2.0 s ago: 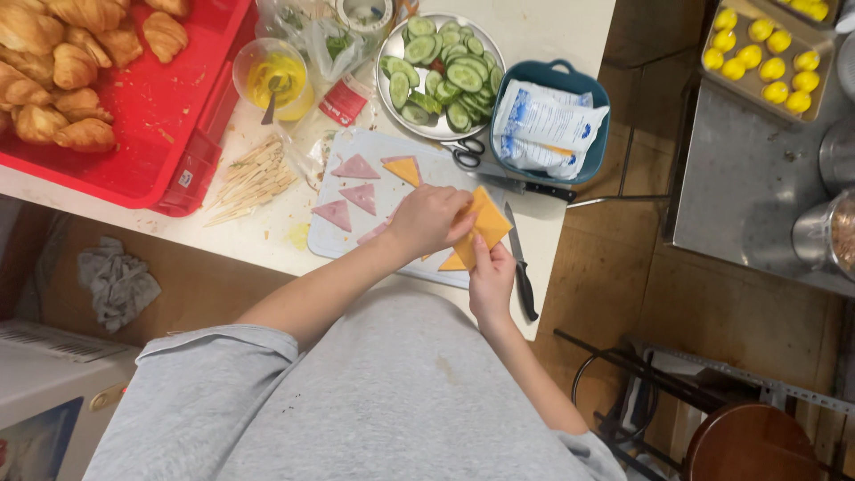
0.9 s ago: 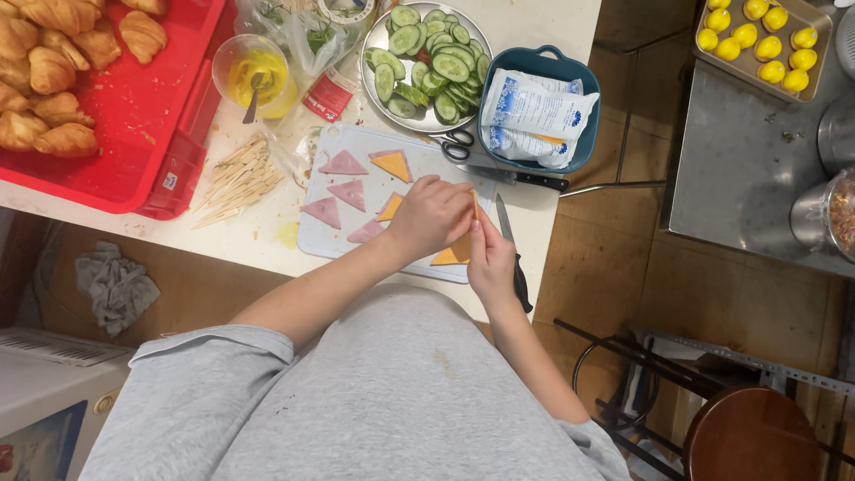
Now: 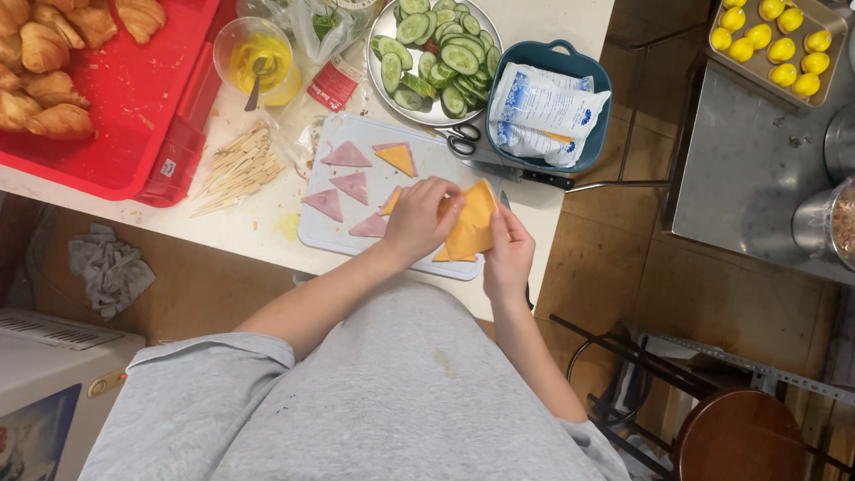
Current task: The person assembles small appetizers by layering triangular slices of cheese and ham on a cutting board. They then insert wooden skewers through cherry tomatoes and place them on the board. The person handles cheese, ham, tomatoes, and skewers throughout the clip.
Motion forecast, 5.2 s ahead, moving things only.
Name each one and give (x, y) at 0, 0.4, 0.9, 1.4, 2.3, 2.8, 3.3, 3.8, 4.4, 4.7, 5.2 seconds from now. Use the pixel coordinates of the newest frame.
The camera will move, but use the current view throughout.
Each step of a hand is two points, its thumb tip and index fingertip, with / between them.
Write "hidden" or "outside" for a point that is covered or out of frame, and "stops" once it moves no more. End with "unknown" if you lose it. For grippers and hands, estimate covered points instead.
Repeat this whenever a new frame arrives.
cheese slice in clear wrapper: (472, 220) (469, 218) (480, 212) (485, 224) (521, 249) (482, 235) (482, 236) (461, 223) (416, 235) (409, 229) (372, 218)
left hand: (462, 200)/(455, 194) (453, 180)/(445, 179) (446, 191)/(442, 188) (464, 191)/(465, 204) (488, 224)/(486, 229) (488, 225)/(479, 237) (449, 202)/(445, 215) (366, 185)/(375, 198) (409, 224)/(422, 213) (397, 217)/(406, 215) (373, 209)/(381, 208)
right hand: (499, 216)/(489, 200) (472, 220)/(468, 210) (474, 219)/(473, 209) (499, 220)/(489, 204) (534, 204)/(504, 228) (521, 226)/(473, 217) (497, 230)/(477, 218) (485, 219)/(469, 207) (433, 232)/(421, 218) (422, 231)/(434, 204) (378, 228)/(391, 209)

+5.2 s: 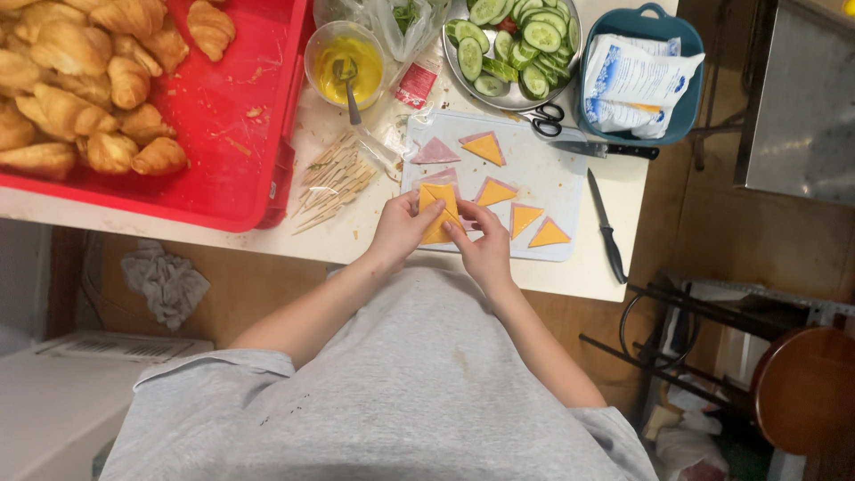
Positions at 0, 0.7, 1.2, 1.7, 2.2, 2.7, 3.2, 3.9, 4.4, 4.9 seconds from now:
right hand: (446, 223)/(458, 202) (441, 223)/(443, 210) (448, 218)/(450, 198) (449, 217)/(451, 197) (456, 213)/(454, 199) (462, 204)/(445, 200) (466, 205)/(472, 185) (445, 203)/(448, 185) stops

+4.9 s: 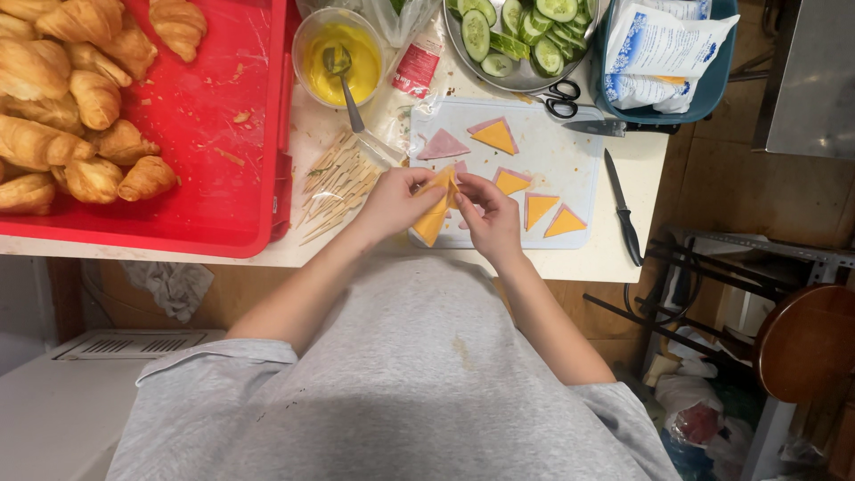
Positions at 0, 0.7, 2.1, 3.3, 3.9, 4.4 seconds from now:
cheese slice in clear wrapper: (434, 210) (427, 203) (390, 201) (395, 205) (398, 206) (417, 212)
cheese triangle: (453, 191) (463, 190) (475, 219) (477, 219) (471, 222) (471, 222)
left hand: (442, 190)/(445, 185) (440, 192)/(441, 192) (398, 188)/(406, 188) (404, 194)/(410, 195) (407, 195)/(414, 196) (422, 203)/(435, 195)
right hand: (456, 197)/(458, 176) (473, 196)/(467, 183) (484, 221)/(489, 207) (474, 229)/(492, 207) (467, 234)/(490, 205) (470, 210)/(490, 182)

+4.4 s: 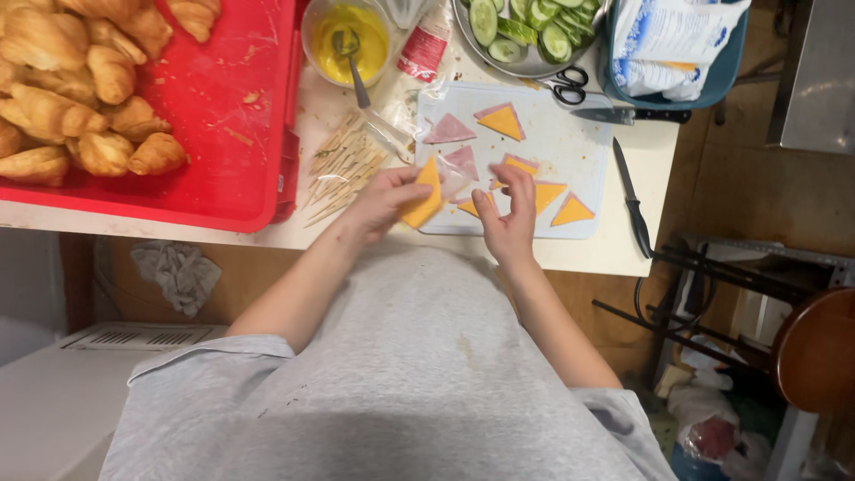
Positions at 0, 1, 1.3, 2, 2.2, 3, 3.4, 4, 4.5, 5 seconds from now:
cheese slice in clear wrapper: (423, 196) (426, 185) (410, 173) (380, 167) (381, 166) (383, 166) (386, 169) stops
left hand: (428, 187)/(441, 180) (428, 169)/(435, 151) (410, 159)/(416, 142) (380, 153)/(387, 135) (381, 151)/(388, 137) (383, 153)/(391, 137) (388, 155)/(394, 140) (392, 160)/(400, 146) stops
right hand: (476, 195)/(496, 168) (465, 184)/(456, 175) (477, 180)/(464, 172) (458, 175)/(464, 164) (456, 170)/(459, 163) (463, 179)/(477, 164) (436, 216)/(454, 174) stops

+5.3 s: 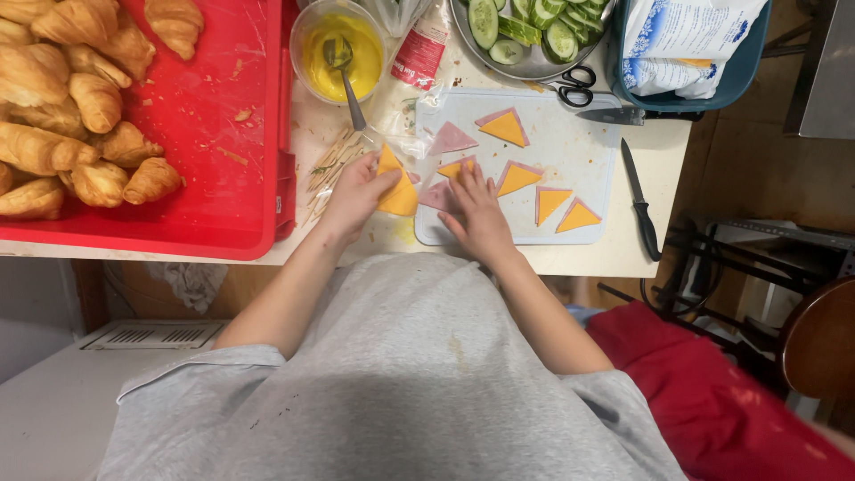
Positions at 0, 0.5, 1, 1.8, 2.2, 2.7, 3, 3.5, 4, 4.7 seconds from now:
cheese slice in clear wrapper: (395, 186) (430, 202) (391, 185) (407, 190) (398, 194) (412, 218) (422, 229) (430, 237) (421, 221) (430, 204)
left hand: (397, 172)/(407, 157) (432, 191)/(440, 183) (390, 173)/(396, 172) (407, 179)/(416, 177) (398, 188)/(402, 179) (401, 212)/(399, 202) (414, 223)/(413, 212) (423, 228)/(426, 222) (416, 214)/(416, 204) (433, 201)/(430, 188)
right hand: (445, 217)/(455, 180) (468, 195)/(457, 192) (433, 225)/(457, 177) (430, 200)/(424, 191) (426, 208)/(432, 179) (441, 205)/(431, 197) (447, 221)/(437, 207) (453, 228)/(440, 217) (447, 231)/(441, 208) (447, 220)/(448, 191)

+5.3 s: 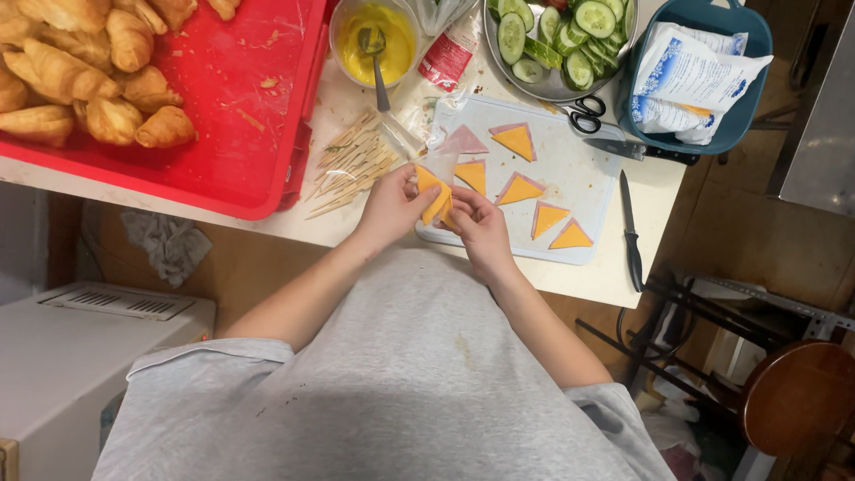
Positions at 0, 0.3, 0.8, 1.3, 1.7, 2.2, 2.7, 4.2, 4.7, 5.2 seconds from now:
cheese slice in clear wrapper: (432, 195) (421, 182) (388, 157) (386, 154) (387, 154) (388, 152) (388, 154) (381, 154) (380, 156) (365, 134)
cheese triangle: (442, 206) (449, 202) (459, 161) (456, 149) stops
clear plastic package with red label: (446, 61) (446, 61) (446, 61) (446, 61) (446, 61) (446, 61) (446, 61) (446, 61) (445, 69) (510, 68)
left hand: (436, 189)/(433, 181) (425, 179)/(424, 168) (392, 153)/(391, 146) (391, 151)/(389, 146) (392, 149)/(391, 143) (392, 148)/(391, 141) (393, 149)/(391, 143) (386, 150)/(384, 141) (384, 152)/(382, 145) (368, 126)/(365, 117)
right hand: (452, 210)/(445, 190) (456, 205)/(453, 190) (466, 155)/(466, 149) (463, 150)/(465, 142) (463, 149)/(469, 134) (439, 191)/(451, 149) (457, 177)/(464, 144) (453, 147)/(462, 118) (446, 80)/(444, 87) (544, 90)/(551, 98)

